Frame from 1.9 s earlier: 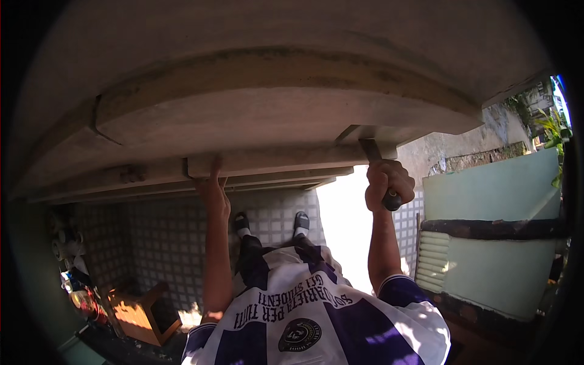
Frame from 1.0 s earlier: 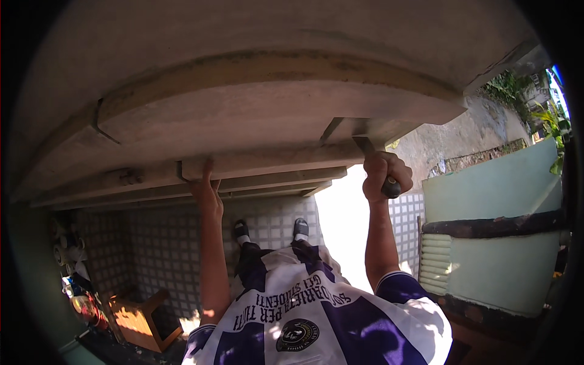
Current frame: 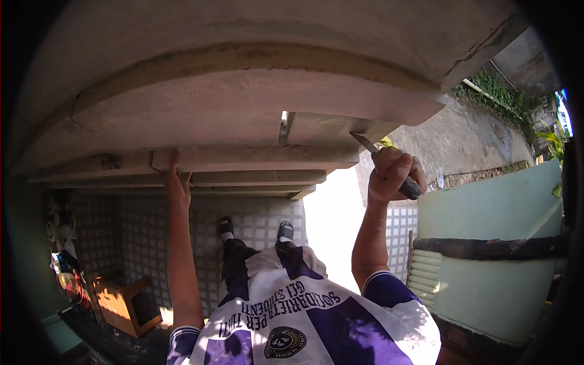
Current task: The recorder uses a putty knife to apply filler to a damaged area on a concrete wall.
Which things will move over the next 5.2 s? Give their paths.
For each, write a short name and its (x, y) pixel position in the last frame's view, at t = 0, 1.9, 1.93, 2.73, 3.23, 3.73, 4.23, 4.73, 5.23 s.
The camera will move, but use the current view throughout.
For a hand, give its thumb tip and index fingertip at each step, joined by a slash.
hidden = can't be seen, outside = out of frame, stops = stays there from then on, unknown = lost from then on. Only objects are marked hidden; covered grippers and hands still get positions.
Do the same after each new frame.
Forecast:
putty knife with black handle: (385, 163) (385, 158) (388, 159) (388, 156) (384, 158) (397, 162) (392, 162) (392, 158) (384, 158)
right hand: (402, 151)/(393, 177) (407, 146)/(395, 168) (410, 149)/(398, 171) (406, 145)/(399, 167) (404, 146)/(394, 170) (418, 154)/(410, 169) (412, 153)/(401, 176) (412, 147)/(403, 170) (400, 141)/(391, 165)

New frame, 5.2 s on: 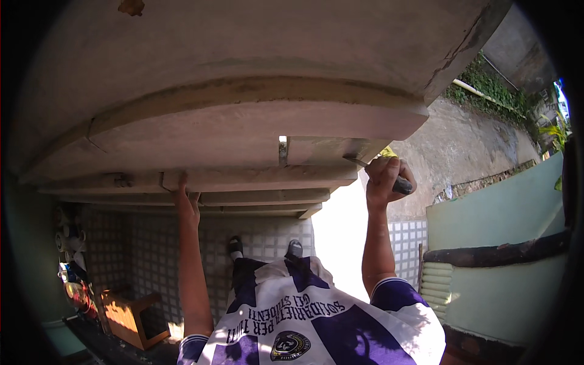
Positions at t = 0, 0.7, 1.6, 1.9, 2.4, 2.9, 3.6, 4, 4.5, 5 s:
putty knife with black handle: (378, 172) (387, 174) (379, 167) (381, 170) (393, 174) (386, 174) (377, 170) (382, 171) (381, 168) (380, 166)
right hand: (393, 155)/(386, 179) (402, 163)/(395, 185) (396, 154)/(388, 178) (401, 156)/(391, 176) (413, 162)/(403, 181) (402, 159)/(394, 179) (390, 157)/(382, 180) (400, 156)/(393, 181) (395, 149)/(388, 176) (397, 154)/(387, 180)

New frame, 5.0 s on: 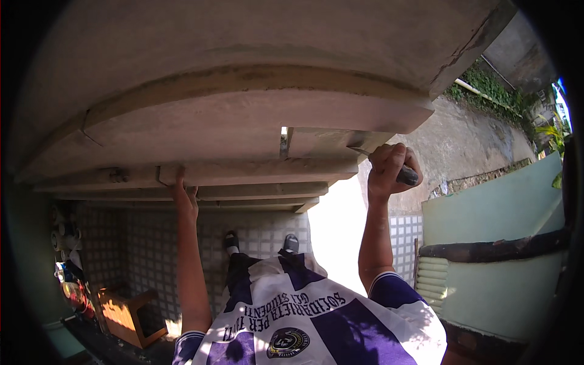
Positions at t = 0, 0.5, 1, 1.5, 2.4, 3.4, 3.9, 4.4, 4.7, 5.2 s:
putty knife with black handle: (383, 162) (390, 166) (392, 170) (386, 165) (387, 163) (389, 166) (382, 159) (393, 163) (384, 168) (386, 165)
right hand: (400, 150)/(389, 175) (404, 152)/(393, 178) (413, 158)/(402, 183) (402, 148)/(394, 174) (405, 149)/(393, 174) (407, 151)/(398, 173) (405, 147)/(395, 168) (415, 155)/(402, 171) (399, 150)/(390, 174) (404, 152)/(394, 174)

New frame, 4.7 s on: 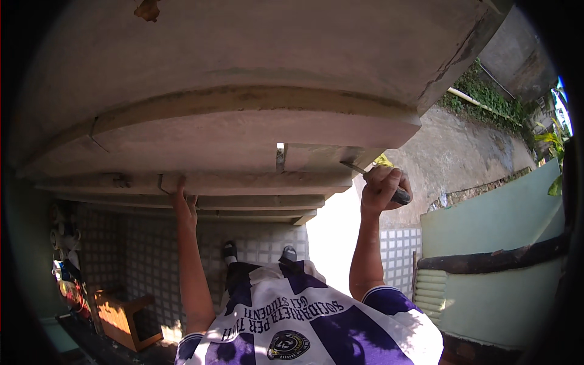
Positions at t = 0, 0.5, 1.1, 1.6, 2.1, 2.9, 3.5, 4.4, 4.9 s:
putty knife with black handle: (375, 180) (377, 177) (370, 178) (377, 185) (371, 185) (366, 178) (381, 198) (359, 222) (356, 239)
left hand: (182, 181)/(176, 178) (182, 183)/(177, 179) (182, 180)/(175, 178) (184, 182)/(174, 179) (182, 182)/(174, 179) (181, 182)/(176, 179) (181, 180)/(177, 177) (183, 177)/(176, 175) (212, 181)/(190, 196)
right hand: (389, 162)/(381, 185) (394, 165)/(385, 186) (381, 161)/(376, 184) (390, 171)/(383, 197) (378, 169)/(371, 189) (378, 168)/(370, 190) (383, 184)/(382, 204) (364, 215)/(370, 221) (355, 230)/(362, 229)

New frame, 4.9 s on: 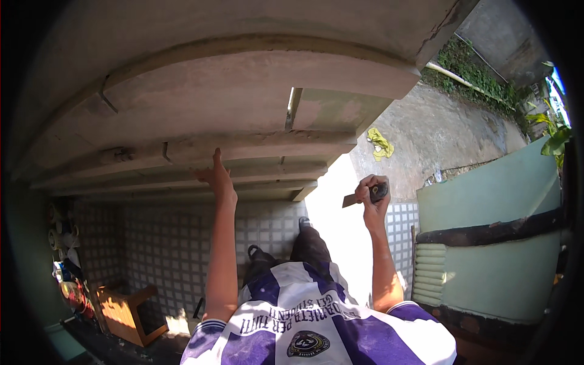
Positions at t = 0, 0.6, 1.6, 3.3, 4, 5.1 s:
putty knife with black handle: (365, 195) (397, 124) (386, 127) (390, 134) (383, 135) (386, 142)
left hand: (216, 148)/(193, 168) (206, 134)/(201, 161) (206, 141)/(190, 143) (209, 144)/(190, 143) (213, 142)/(193, 141) (207, 141)/(189, 145)
right hand: (364, 186)/(370, 186) (401, 119)/(403, 131) (381, 130)/(389, 137) (385, 141)/(395, 147) (383, 142)/(394, 148) (374, 147)/(389, 153)

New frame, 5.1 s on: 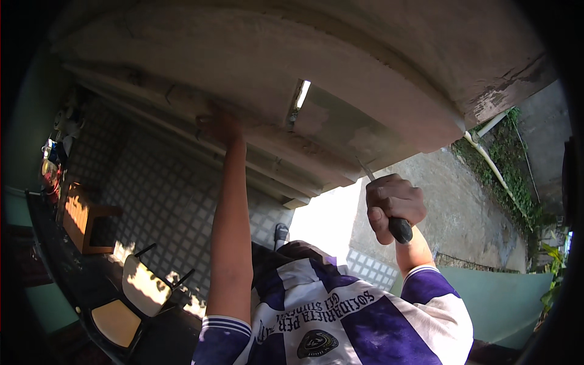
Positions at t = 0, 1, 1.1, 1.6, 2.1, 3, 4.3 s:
putty knife with black handle: (382, 195) (372, 182) (379, 181) (375, 189) (363, 187) (402, 197) (397, 208)
left hand: (217, 104)/(199, 100) (209, 103)/(192, 117) (208, 102)/(190, 119) (210, 101)/(194, 118) (206, 101)/(194, 120) stops
right hand: (364, 194)/(380, 210) (356, 190)/(377, 206) (358, 190)/(378, 205) (352, 194)/(372, 206) (344, 191)/(366, 202) (385, 215)/(402, 223) (377, 228)/(397, 232)

